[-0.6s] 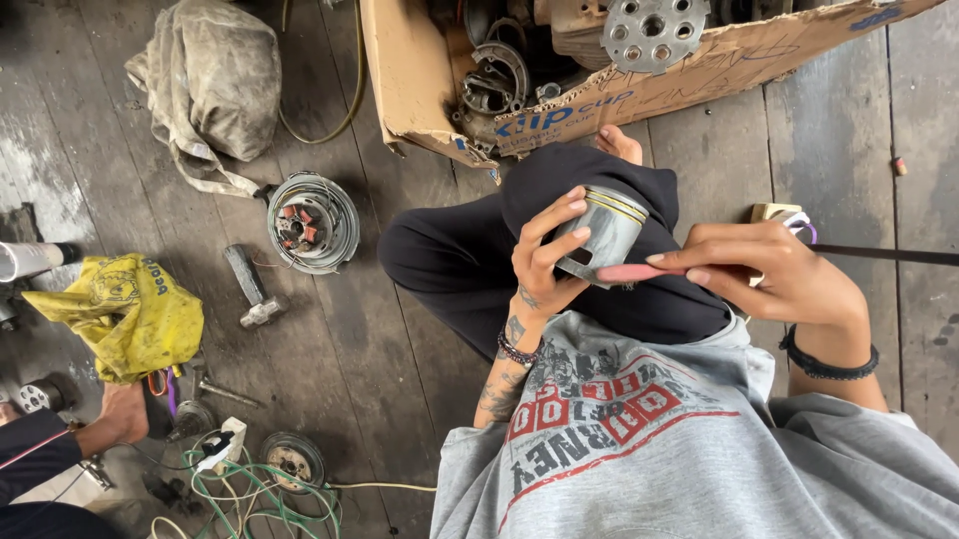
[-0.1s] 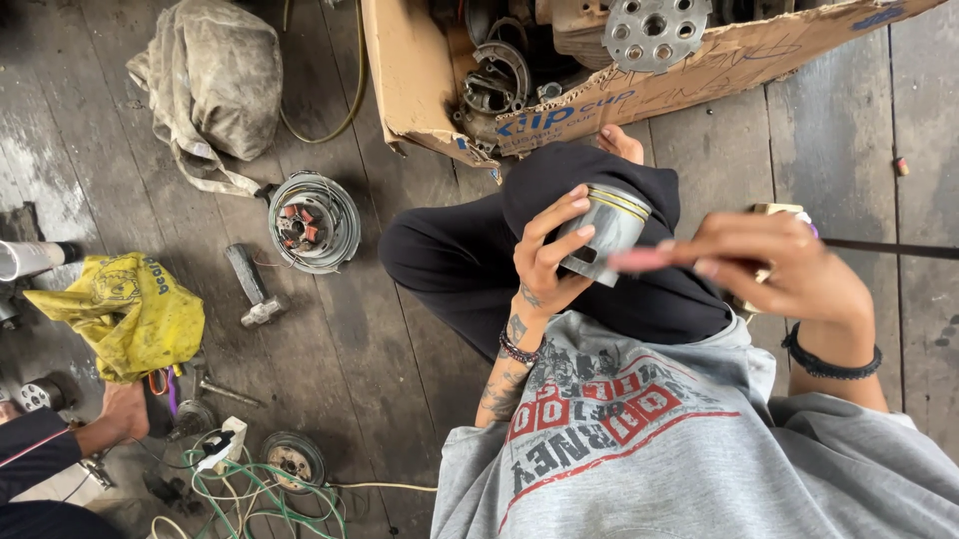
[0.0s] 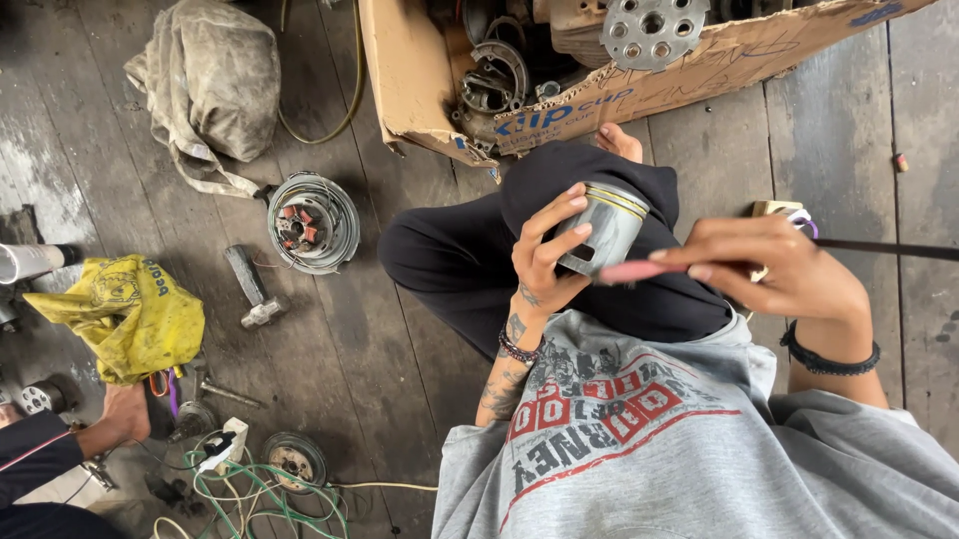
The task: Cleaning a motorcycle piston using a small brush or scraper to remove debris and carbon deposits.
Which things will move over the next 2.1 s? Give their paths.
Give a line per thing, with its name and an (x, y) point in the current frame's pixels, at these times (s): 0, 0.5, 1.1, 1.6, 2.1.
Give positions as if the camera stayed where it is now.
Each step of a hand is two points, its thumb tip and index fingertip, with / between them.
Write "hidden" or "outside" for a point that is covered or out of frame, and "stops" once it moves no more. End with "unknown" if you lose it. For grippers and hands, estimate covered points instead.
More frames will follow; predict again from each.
silver motorcycle piston: (602, 231) (598, 230) (533, 208) (547, 213) (555, 207)
small pink brush: (659, 268) (655, 269) (628, 247) (598, 276) (626, 244)
left hand: (618, 250)/(586, 229) (614, 248)/(580, 228) (564, 259)/(516, 176) (501, 265)/(557, 140) (485, 246)/(561, 145)
right hand: (697, 270)/(667, 256) (693, 268)/(663, 257) (633, 252)/(610, 229) (610, 276)/(584, 262) (618, 257)/(596, 237)

